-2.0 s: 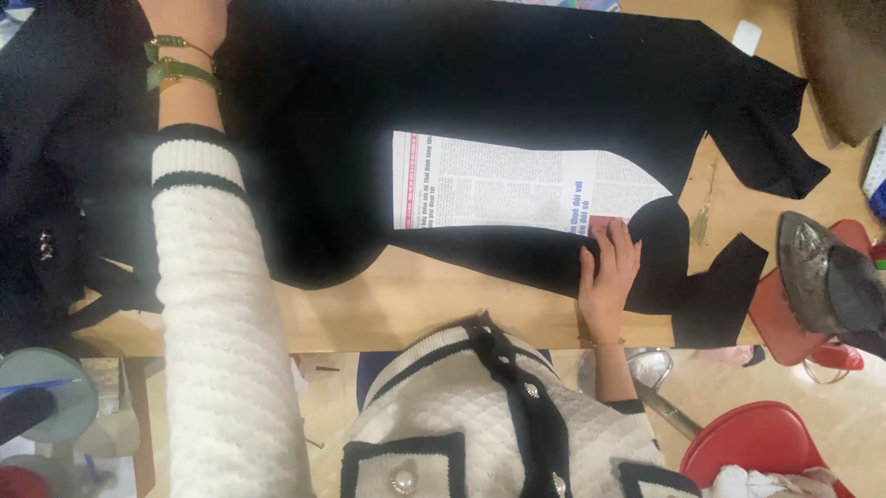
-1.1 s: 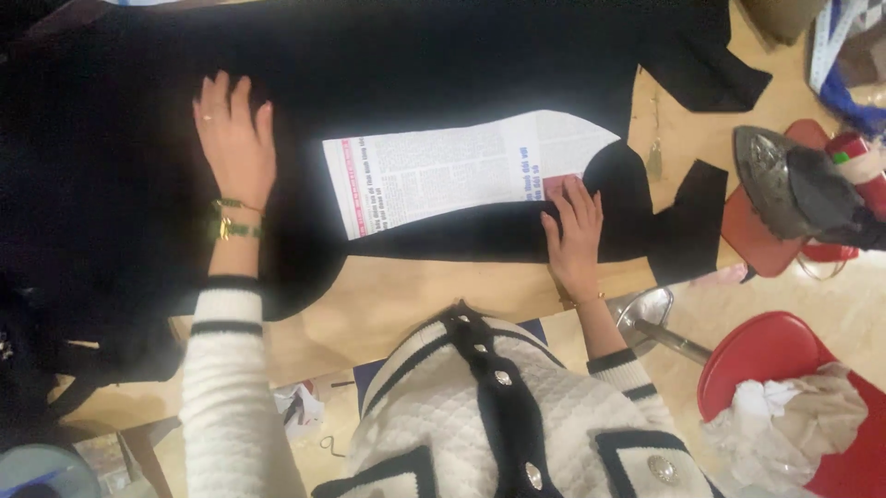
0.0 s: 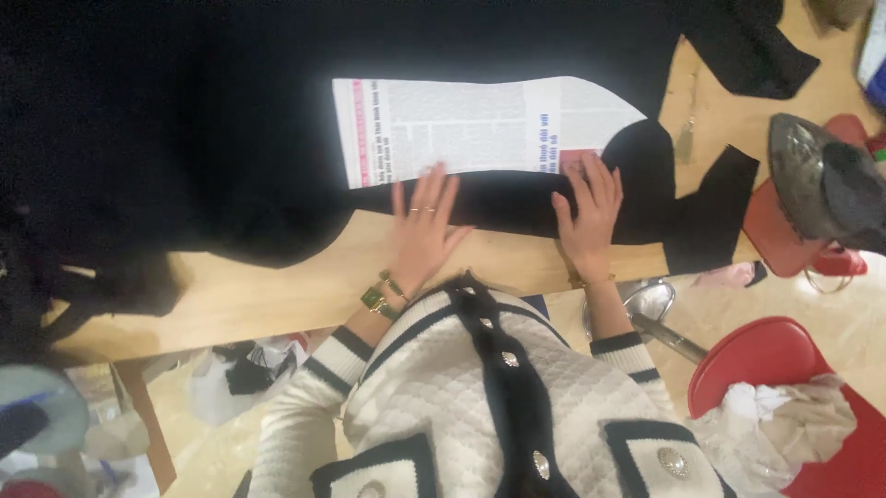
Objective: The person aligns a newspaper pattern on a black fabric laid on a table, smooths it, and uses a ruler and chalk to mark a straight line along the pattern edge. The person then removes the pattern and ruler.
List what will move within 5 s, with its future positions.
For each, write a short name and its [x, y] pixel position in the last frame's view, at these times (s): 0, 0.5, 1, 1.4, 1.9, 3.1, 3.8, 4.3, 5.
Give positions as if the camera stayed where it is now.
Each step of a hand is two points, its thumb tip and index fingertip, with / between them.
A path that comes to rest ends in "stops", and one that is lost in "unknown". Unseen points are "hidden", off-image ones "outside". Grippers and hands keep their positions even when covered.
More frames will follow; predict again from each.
large black fabric: [443, 83] [443, 83] [443, 83] [443, 83] [443, 83] [484, 75] [467, 82] [461, 76] [452, 75]
left hand: [478, 224]/[459, 177] [464, 213]/[437, 169] [458, 213]/[436, 172] [461, 212]/[436, 173] [461, 205]/[428, 173] [423, 233]/[384, 208] [222, 249]/[266, 182] [243, 216]/[179, 210] [90, 228]/[152, 204]
right hand: [555, 194]/[564, 167] [552, 195]/[563, 168] [556, 196]/[559, 174] [558, 205]/[560, 178] [553, 212]/[556, 182] [715, 145]/[718, 127] [673, 78]/[685, 48] [669, 71]/[681, 42] [666, 68]/[679, 38]

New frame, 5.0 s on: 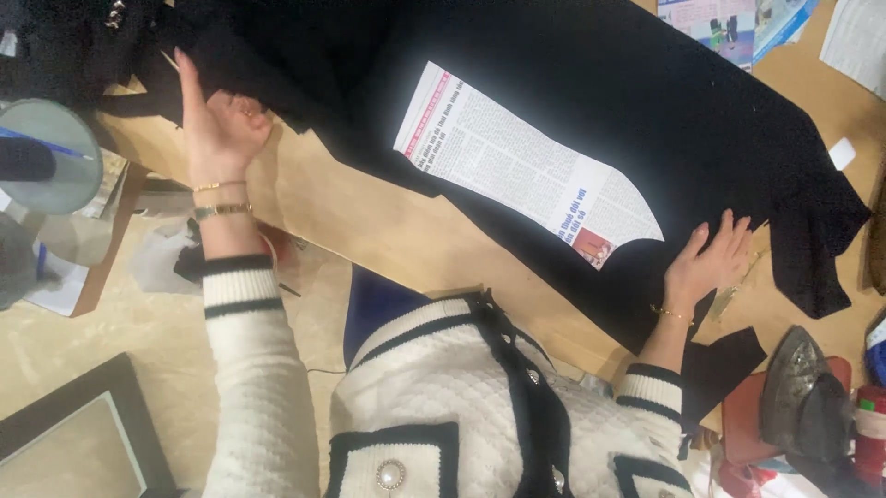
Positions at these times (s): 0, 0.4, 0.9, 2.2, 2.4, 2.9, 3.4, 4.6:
white newspaper pattern piece: [519, 166] [519, 166] [519, 166] [530, 180] [531, 176] [526, 173] stops
large black fabric: [540, 127] [539, 124] [542, 129] [564, 155] [564, 155] [570, 159] [571, 157] [556, 153]
left hand: [179, 58]/[235, 72] [116, 139]/[50, 158] [327, 139]/[316, 113] [436, 188]/[434, 152] [447, 201]/[436, 165] [366, 252]/[376, 236] [390, 259]/[389, 250] [273, 303]/[237, 273]
right hand: [707, 226]/[729, 210] [711, 226]/[731, 210] [709, 227]/[730, 211] [585, 237]/[604, 209] [579, 233]/[599, 203] [576, 230]/[596, 202] stops

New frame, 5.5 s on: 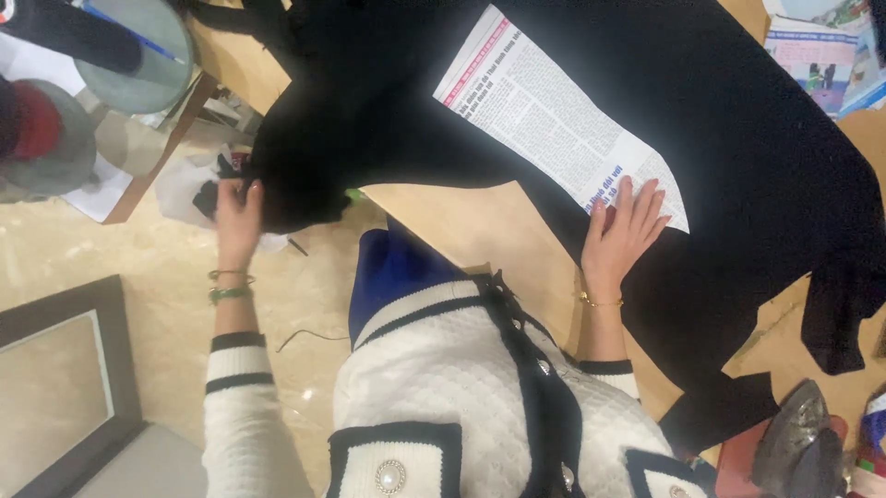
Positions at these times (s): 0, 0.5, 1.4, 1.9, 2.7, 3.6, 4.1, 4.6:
white newspaper pattern piece: [558, 127] [558, 127] [558, 127] [558, 127] [569, 147] [582, 146] [588, 147] [605, 148]
large black fabric: [602, 118] [602, 110] [585, 131] stops
left hand: [255, 184]/[248, 188] [346, 20]/[376, 12] outside [405, 79]/[395, 24] [535, 183]/[548, 149] [501, 135]/[514, 104] [495, 133]/[498, 95] [488, 135]/[483, 90]
right hand: [600, 200]/[628, 174] [605, 202]/[629, 177] [599, 206]/[624, 183] [599, 207]/[624, 182] [622, 224]/[648, 203] [621, 228]/[648, 212] stops

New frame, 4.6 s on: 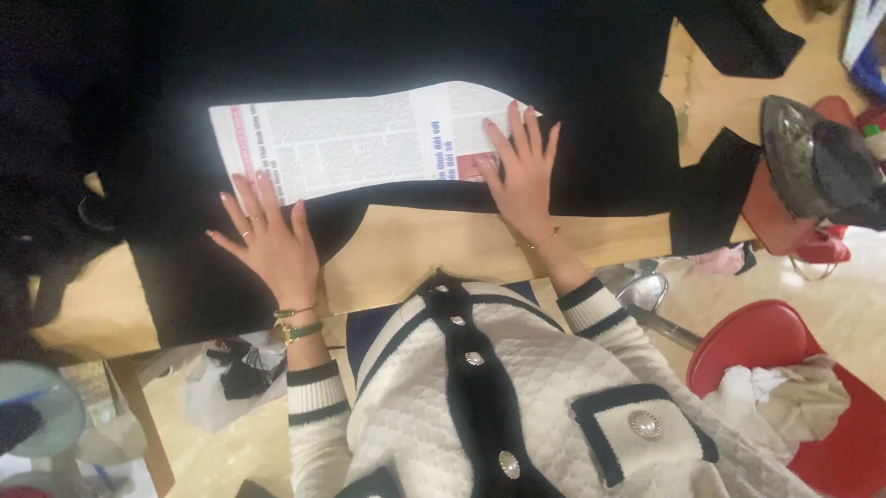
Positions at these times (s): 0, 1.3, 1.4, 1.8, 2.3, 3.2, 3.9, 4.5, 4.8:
pink newspaper pattern piece: hidden hidden hidden hidden hidden outside [477, 102] [452, 57] [474, 30]
left hand: [301, 201]/[264, 173] [304, 200]/[266, 173] [303, 201]/[264, 174] [491, 322]/[496, 316] [543, 222]/[548, 150] outside [406, 140]/[436, 126] [426, 118]/[432, 96] [430, 121]/[437, 96]
right hand: [476, 156]/[483, 124] [582, 162]/[596, 136] [582, 162]/[597, 136] [591, 168]/[596, 142] [597, 167]/[598, 143] [572, 152]/[568, 127] [549, 75]/[477, 83] outside outside

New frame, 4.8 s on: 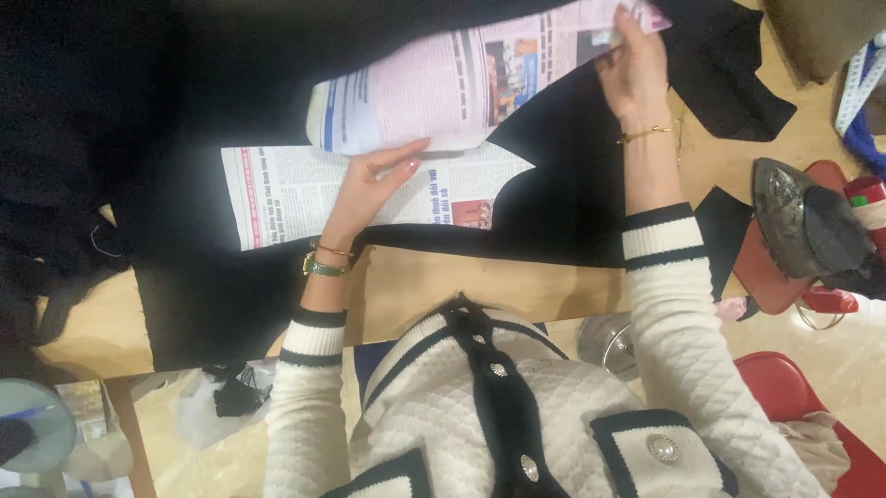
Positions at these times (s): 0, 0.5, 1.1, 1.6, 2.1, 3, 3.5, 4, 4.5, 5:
large black fabric: [390, 118] [390, 118] [390, 118] [391, 125] [404, 114] [414, 111] stops
left hand: [419, 167]/[427, 144] [351, 100]/[342, 78] [342, 101]/[336, 94] [344, 102]/[338, 93] [348, 100]/[342, 93] stops
right hand: [616, 11]/[613, 4] [602, 15]/[609, 7] [624, 18]/outside [722, 53]/[774, 14] [767, 79]/[775, 54] outside unknown

